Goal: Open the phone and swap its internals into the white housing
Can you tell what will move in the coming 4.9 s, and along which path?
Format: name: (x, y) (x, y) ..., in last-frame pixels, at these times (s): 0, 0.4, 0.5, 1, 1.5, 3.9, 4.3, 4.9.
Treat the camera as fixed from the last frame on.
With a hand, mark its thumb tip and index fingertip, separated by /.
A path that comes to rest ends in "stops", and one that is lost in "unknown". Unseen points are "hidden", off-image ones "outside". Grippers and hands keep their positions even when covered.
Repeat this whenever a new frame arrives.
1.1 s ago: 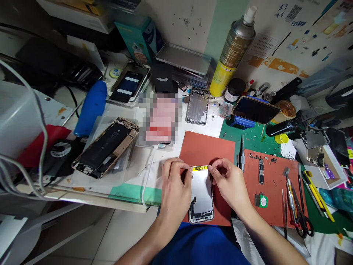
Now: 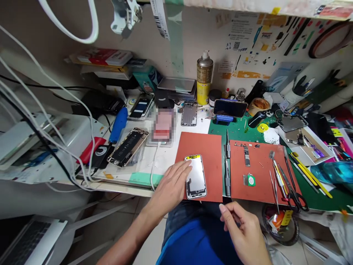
white iPhone: (195, 177) (195, 173) (195, 173) (204, 185) (205, 181) hidden (195, 163) (198, 171)
left hand: (179, 179)/(194, 168) (194, 185)/(210, 191) (196, 183)/(209, 192) (194, 193)/(211, 202) (192, 183)/(189, 167) unknown
right hand: (222, 208)/(220, 217) (218, 227)/(221, 240) (221, 228)/(223, 241) (220, 212)/(204, 203) (202, 211)/(204, 200) unknown

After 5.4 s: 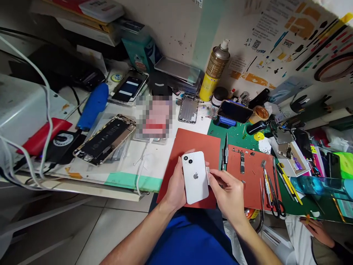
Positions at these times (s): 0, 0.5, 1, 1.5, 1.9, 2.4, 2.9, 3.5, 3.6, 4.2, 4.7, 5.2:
thin metal razor blade: (208, 175) (208, 175) (207, 175) (207, 174) (208, 175) (208, 175) (205, 169) stops
small black squeeze bottle: (256, 128) (256, 128) (256, 128) (256, 128) (256, 128) (256, 128) (256, 128) (261, 143) (242, 164) (221, 178) (220, 179) (225, 188)

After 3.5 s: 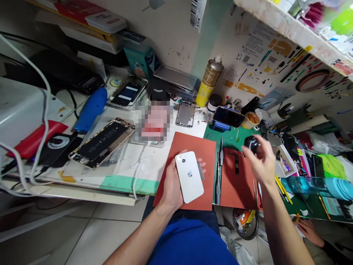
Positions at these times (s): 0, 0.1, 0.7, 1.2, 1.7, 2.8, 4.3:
thin metal razor blade: (201, 171) (201, 171) (201, 171) (201, 172) (200, 171) (201, 173) (202, 181)
small black squeeze bottle: (253, 145) (236, 165) (217, 178) (216, 179) (221, 186) (246, 133) (246, 133)
left hand: (180, 156)/(187, 148) (179, 156)/(187, 148) (178, 157)/(187, 149) (178, 157)/(187, 148) (177, 156)/(186, 149) (175, 157)/(186, 151) (173, 158)/(185, 151)
right hand: (243, 146)/(251, 136) (231, 167)/(233, 153) (215, 182)/(211, 168) (215, 184)/(212, 170) (220, 191)/(217, 176) (221, 166)/(219, 167) (203, 180)/(201, 185)

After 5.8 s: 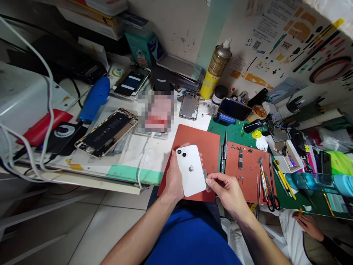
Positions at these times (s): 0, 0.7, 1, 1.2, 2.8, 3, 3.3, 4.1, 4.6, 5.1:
thin metal razor blade: (206, 180) (207, 183) (207, 183) (207, 183) (198, 190) stops
small black squeeze bottle: (253, 127) (253, 127) (253, 127) (253, 127) (253, 127) (255, 128) (260, 128) (218, 201) (257, 176) (260, 123)
left hand: (176, 148)/(189, 144) (175, 149)/(188, 144) (174, 149)/(186, 144) (174, 149)/(186, 144) (169, 149)/(181, 141) (171, 151)/(181, 141) (169, 151)/(179, 140) (168, 152)/(180, 140) (167, 151)/(180, 141) (165, 151)/(179, 144)
right hand: (206, 179)/(205, 184) (207, 183)/(205, 186) (208, 185)/(206, 185) (207, 185)/(206, 186) (255, 148)/(260, 147) (248, 126)/(261, 124) (254, 127)/(264, 124) (223, 204)/(212, 189) (244, 180)/(253, 163) (252, 120)/(264, 117)

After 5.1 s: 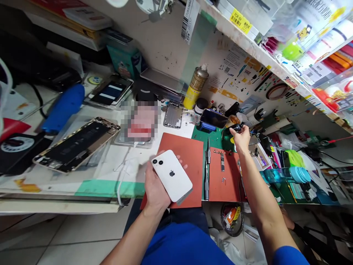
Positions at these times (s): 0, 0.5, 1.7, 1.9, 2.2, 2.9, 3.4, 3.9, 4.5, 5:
white iPhone: (172, 175) (172, 176) (171, 177) (171, 177) (181, 177) (201, 180) (199, 179) (198, 178) stops
thin metal razor blade: (185, 197) (187, 195) (188, 195) (188, 196) (206, 187) (212, 181) (211, 181) (210, 179) (214, 182) (217, 183)
left hand: (150, 159)/(165, 152) (146, 160)/(163, 156) (145, 163)/(163, 155) (144, 164)/(162, 156) (148, 166)/(164, 154) (204, 185)/(199, 170) (202, 183)/(202, 180) (198, 182)/(206, 182) (201, 179)/(204, 174) (199, 180)/(203, 174)
right hand: (229, 127)/(239, 125) (199, 188)/(196, 192) (188, 193)/(189, 195) (187, 192)/(188, 187) (200, 183)/(200, 178) (213, 184)/(210, 181) (216, 182)/(209, 184) (217, 181)/(208, 185) (224, 189)/(213, 190) (228, 192)/(217, 190)

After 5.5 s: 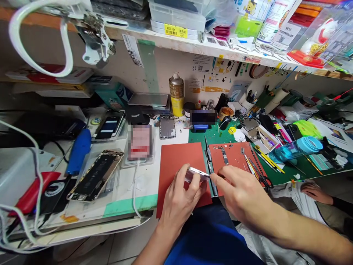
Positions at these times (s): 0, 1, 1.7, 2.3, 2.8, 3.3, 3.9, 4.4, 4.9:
white iPhone: (197, 176) (197, 176) (196, 176) (193, 176) (192, 175) (194, 174) (189, 172) stops
thin metal razor blade: (210, 177) (209, 177) (206, 178) (204, 179) (203, 177) (204, 177) (202, 177) stops
left hand: (199, 179)/(199, 174) (197, 180)/(201, 176) (196, 179)/(199, 175) (195, 179)/(197, 173) (199, 177)/(196, 171) (201, 178)/(197, 170) (190, 178)/(191, 169) (185, 177)/(190, 169) (186, 180)/(190, 171)
right hand: (223, 181)/(212, 183) (220, 181)/(212, 185) (218, 180)/(207, 183) (214, 181)/(204, 184) (209, 182)/(202, 181) (209, 184)/(203, 181) (209, 180)/(201, 181) (208, 183)/(202, 181) (206, 184)/(200, 181)

